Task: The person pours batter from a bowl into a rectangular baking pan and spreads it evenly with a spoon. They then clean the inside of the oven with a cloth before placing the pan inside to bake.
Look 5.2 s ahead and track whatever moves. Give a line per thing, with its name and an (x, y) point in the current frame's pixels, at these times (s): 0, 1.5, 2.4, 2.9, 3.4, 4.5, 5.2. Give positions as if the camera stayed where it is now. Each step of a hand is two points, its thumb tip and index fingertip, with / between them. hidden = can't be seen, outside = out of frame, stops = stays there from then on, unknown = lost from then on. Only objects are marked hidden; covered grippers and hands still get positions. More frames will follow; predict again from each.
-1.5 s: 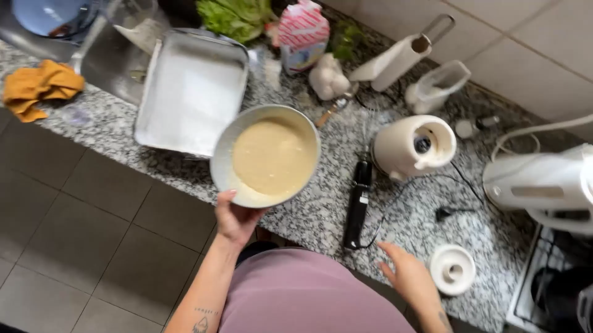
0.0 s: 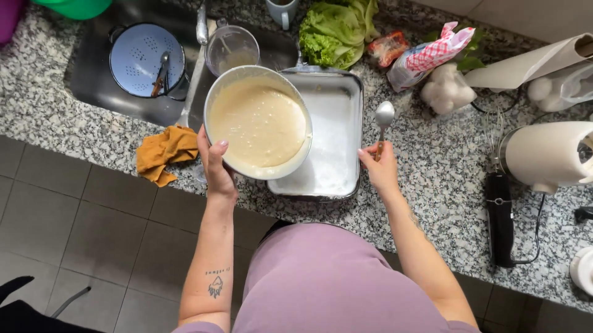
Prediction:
light blue mixing bowl: (258, 122) (298, 105) (290, 108) (290, 108) (286, 108) (301, 94) (299, 92)
metal spoon with brown handle: (383, 130) (321, 80) (315, 89) (277, 130) (291, 152) (325, 83) (332, 67)
left hand: (223, 140)/(209, 119) (287, 108)/(267, 58) (278, 110)/(255, 63) (267, 110)/(251, 67) (263, 113)/(245, 68) (288, 81)/(289, 35) (298, 90)/(289, 34)
right hand: (361, 150)/(372, 151) (337, 77)/(325, 73) (325, 96)/(319, 84) (300, 144)/(285, 122) (317, 169)/(304, 153) (336, 84)/(334, 86) (340, 70)/(339, 70)

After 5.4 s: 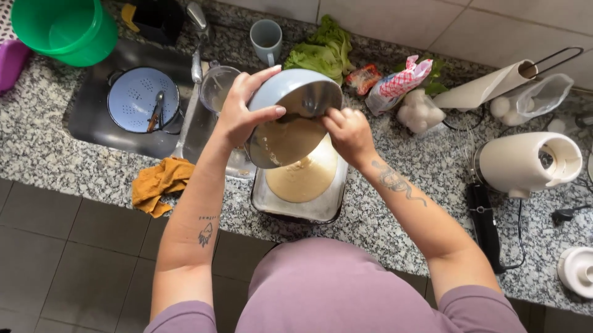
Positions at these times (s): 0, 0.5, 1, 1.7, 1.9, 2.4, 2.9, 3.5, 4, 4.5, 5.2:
metal spoon with brown handle: (313, 117) (321, 98) (325, 92) (329, 95) (324, 106) (343, 103) (335, 133) (336, 116) (331, 136) (340, 131) (337, 130)
left hand: (286, 115)/(276, 67) (284, 117)/(275, 68) (285, 115)/(273, 66) (292, 118)/(278, 69) (295, 118)/(278, 70) (300, 130)/(285, 78) (299, 131)/(284, 76) (301, 136)/(287, 79) (304, 137)/(291, 81) (301, 138)/(288, 79) (302, 136)/(287, 77)
right hand: (324, 119)/(325, 124) (334, 101)/(329, 99) (338, 97)/(332, 94) (343, 104)/(338, 96) (339, 115)/(334, 108) (352, 113)/(352, 106) (342, 142)/(339, 140) (342, 124)/(342, 124) (335, 140)/(333, 143) (346, 137)/(343, 140) (345, 137)/(346, 131)

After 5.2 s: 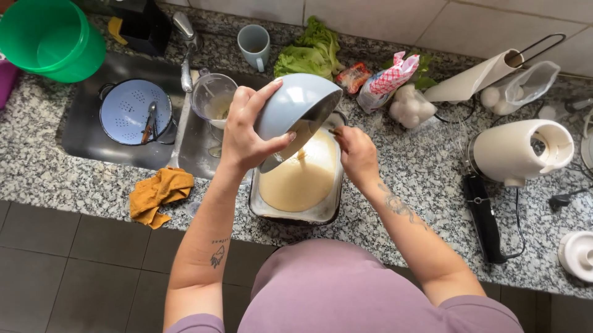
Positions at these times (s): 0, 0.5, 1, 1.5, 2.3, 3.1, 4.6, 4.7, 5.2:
light blue mixing bowl: (294, 116) (290, 125) (308, 135) (289, 134) (280, 139) (283, 136) (282, 127) stops
metal spoon with brown handle: (330, 130) (295, 161) (287, 179) (291, 170) (290, 160) (288, 183) (290, 158) (286, 166) (295, 160)
left hand: (294, 139)/(276, 81) (288, 135)/(263, 87) (307, 145)/(276, 99) (287, 149)/(269, 97) (281, 156)/(262, 100) (285, 153)/(268, 98) (286, 148)/(270, 90) stops
right hand: (338, 138)/(338, 131) (310, 175)/(304, 164) (302, 194)/(293, 181) (306, 197)/(297, 177) (299, 182)/(295, 167) (293, 194)/(288, 185) (292, 177)/(290, 163) (287, 179)/(285, 166) (295, 181)/(293, 170)

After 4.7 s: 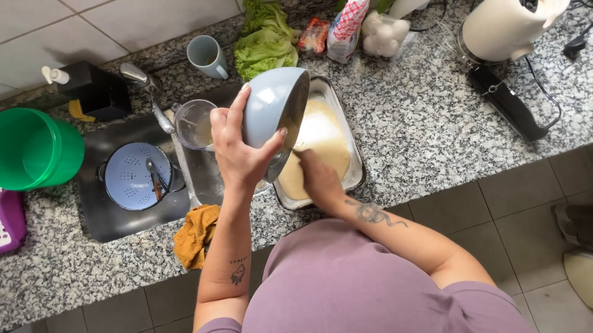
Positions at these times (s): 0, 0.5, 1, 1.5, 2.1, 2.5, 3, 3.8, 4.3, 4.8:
light blue mixing bowl: (275, 117) (275, 116) (279, 111) (281, 113) (289, 111) (290, 108) (288, 107) (289, 106) (284, 110) (263, 102)
metal spoon with brown handle: (296, 152) (300, 142) (291, 162) (307, 140) (328, 99) (327, 104) (324, 128) (337, 100) (321, 132) (310, 139)
left hand: (285, 134)/(244, 88) (289, 135)/(247, 88) (291, 132)/(249, 84) (292, 133)/(253, 82) (303, 137)/(272, 79) (304, 138)/(273, 80) (302, 141)/(274, 83) (302, 142)/(273, 85) (298, 142)/(269, 84) (279, 132)/(236, 81)
right hand: (302, 163)/(294, 152) (310, 161)/(303, 151) (303, 176)/(293, 166) (316, 151)/(316, 141) (329, 102)/(332, 106) (329, 110)/(331, 107) (326, 129)/(328, 126) (336, 110)/(337, 109) (333, 135)/(336, 133) (322, 141)/(325, 142)

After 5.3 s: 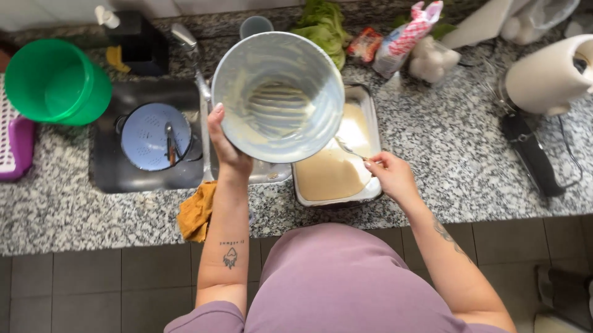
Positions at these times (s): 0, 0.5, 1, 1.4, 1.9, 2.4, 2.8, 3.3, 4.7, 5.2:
light blue mixing bowl: (278, 97) (270, 100) (104, 147) (45, 232) (205, 167) (239, 156) (255, 154) stops
rectangular metal baking pan: (334, 146) (334, 146) (334, 146) (334, 146) (334, 146) (334, 146) (334, 146) (334, 146) (345, 151) (348, 154)
metal spoon with brown handle: (354, 154) (358, 152) (358, 144) (356, 140) (348, 149) (351, 153) (353, 147) (265, 150) (371, 142) (373, 141)
left hand: (216, 108)/(231, 91) (206, 112)/(225, 95) (84, 209)/(92, 168) (38, 288)/(63, 254) (158, 154)/(181, 169) (210, 140)/(214, 157) (226, 158)/(225, 162) (208, 169)/(200, 165) (305, 204)/(298, 191) (307, 205)/(301, 190)
right hand: (366, 165)/(368, 162) (373, 160)/(371, 163) (378, 156)/(374, 154) (372, 150)/(370, 149) (362, 162)/(362, 160) (360, 167)/(364, 160) (362, 163)/(365, 156) (283, 163)/(280, 153) (394, 153)/(389, 154) (397, 152)/(393, 154)

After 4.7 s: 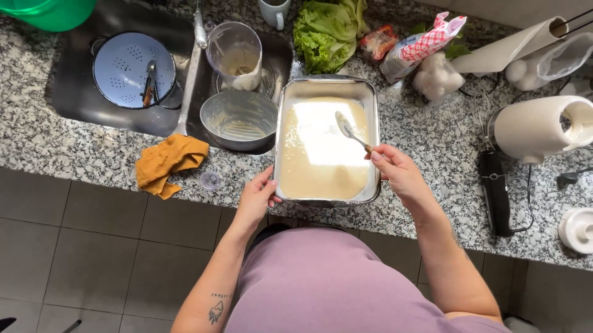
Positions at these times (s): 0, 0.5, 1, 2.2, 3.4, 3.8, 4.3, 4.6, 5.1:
rectangular metal baking pan: (327, 140) (329, 143) (330, 145) (334, 135) (338, 97) (334, 91) (334, 92) (333, 90) (349, 103)
metal spoon with brown handle: (354, 136) (357, 135) (354, 137) (361, 144) (396, 96) (410, 88) (413, 92) (413, 90) (382, 86)
left hand: (273, 180)/(270, 166) (274, 181)/(272, 165) (273, 184)/(272, 168) (288, 180)/(285, 157) (294, 143)/(288, 115) (288, 139)/(282, 111) (288, 140)/(283, 109) (288, 138)/(281, 108) (302, 151)/(295, 127)
right hand: (373, 152)/(368, 152) (376, 152)/(371, 153) (376, 155)/(371, 155) (378, 158)/(367, 159) (400, 115)/(390, 117) (411, 116)/(397, 116) (411, 118)/(395, 120) (411, 118)/(397, 119) (395, 107)/(389, 105)

